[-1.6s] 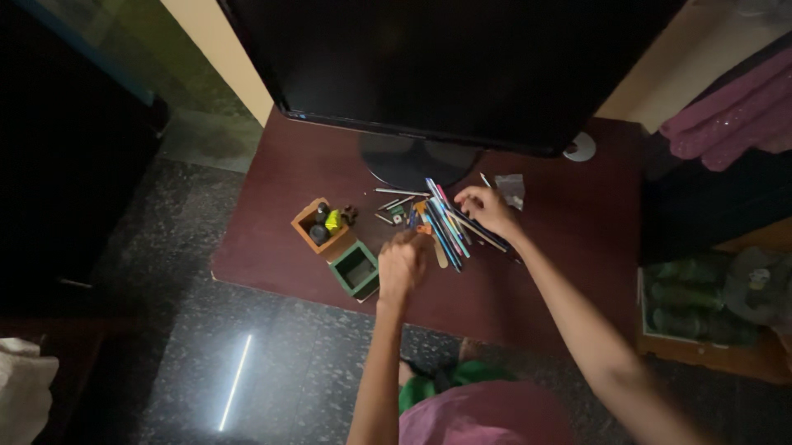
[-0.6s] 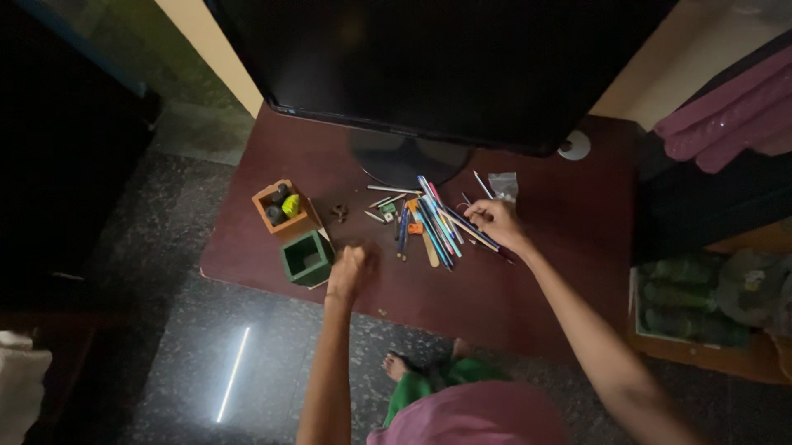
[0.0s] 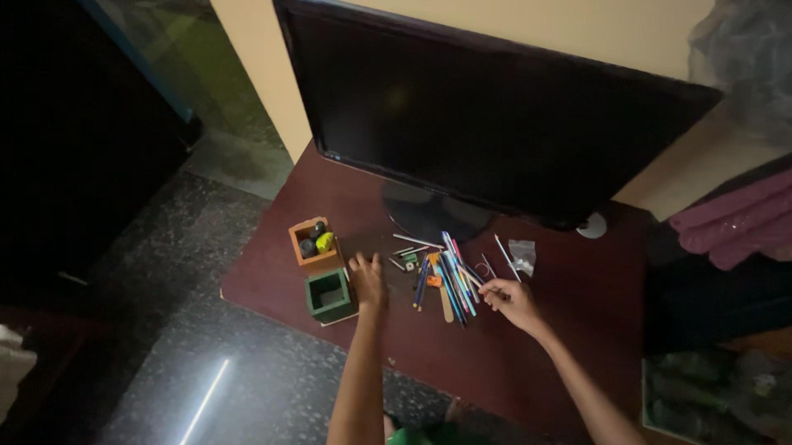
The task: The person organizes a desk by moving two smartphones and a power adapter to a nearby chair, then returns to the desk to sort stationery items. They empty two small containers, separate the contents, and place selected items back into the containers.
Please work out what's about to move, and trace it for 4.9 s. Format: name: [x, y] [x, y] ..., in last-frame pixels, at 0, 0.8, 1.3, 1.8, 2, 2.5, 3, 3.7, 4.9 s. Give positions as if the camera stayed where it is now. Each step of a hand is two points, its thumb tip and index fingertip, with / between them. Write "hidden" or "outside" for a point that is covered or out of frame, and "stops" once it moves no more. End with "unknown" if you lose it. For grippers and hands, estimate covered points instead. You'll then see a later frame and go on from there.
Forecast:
small dark brown trinket: [340, 244] [300, 217] [309, 222] hidden hidden hidden hidden hidden hidden
small white sharpener: [410, 266] [410, 266] [410, 266] [410, 266] [410, 266] [410, 266] [385, 243] [346, 207] hidden
left hand: [378, 282]/[375, 256] [292, 218]/[287, 197] [304, 227]/[304, 214] [284, 234]/[288, 223] [324, 248]/[327, 240] [413, 292]/[404, 271] [409, 277]/[415, 260] [345, 214]/[345, 199] [301, 277]/[300, 262]
right hand: [487, 295]/[481, 291] [424, 286]/[419, 284] [440, 289]/[436, 286] [462, 265]/[456, 260] [460, 258]/[453, 252] [443, 261]/[436, 257] [479, 274]/[471, 272] [442, 263]/[435, 262] [438, 282]/[434, 271]

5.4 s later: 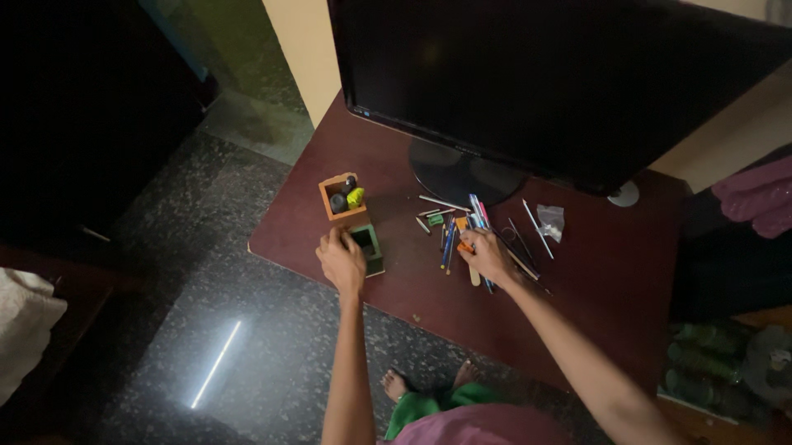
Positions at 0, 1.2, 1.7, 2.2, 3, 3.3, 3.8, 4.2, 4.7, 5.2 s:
small green sharpener: [436, 220] hidden hidden [334, 184] hidden hidden hidden hidden hidden hidden
left hand: [345, 232]/[345, 228] [345, 235]/[346, 230] [348, 234]/[343, 224] [355, 235]/[352, 229] [355, 234]/[352, 230] [355, 234]/[353, 230] [355, 233]/[353, 230] stops
right hand: [460, 252]/[460, 237] [443, 235]/[441, 230] [391, 166]/[393, 165] [341, 192]/[337, 181] [346, 185]/[342, 181] [350, 193]/[342, 183] [345, 189]/[339, 186] [350, 186]/[344, 172] [354, 189]/[362, 169] [359, 182]/[363, 170]

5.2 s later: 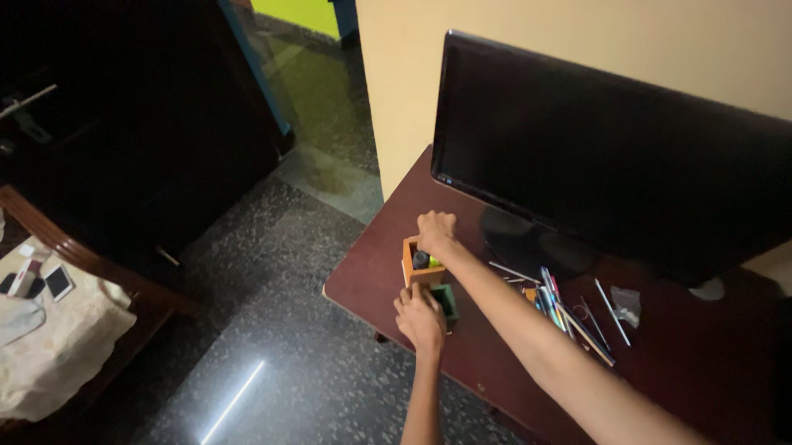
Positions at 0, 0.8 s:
right hand: [422, 242]/[427, 232] [440, 264]/[435, 236]

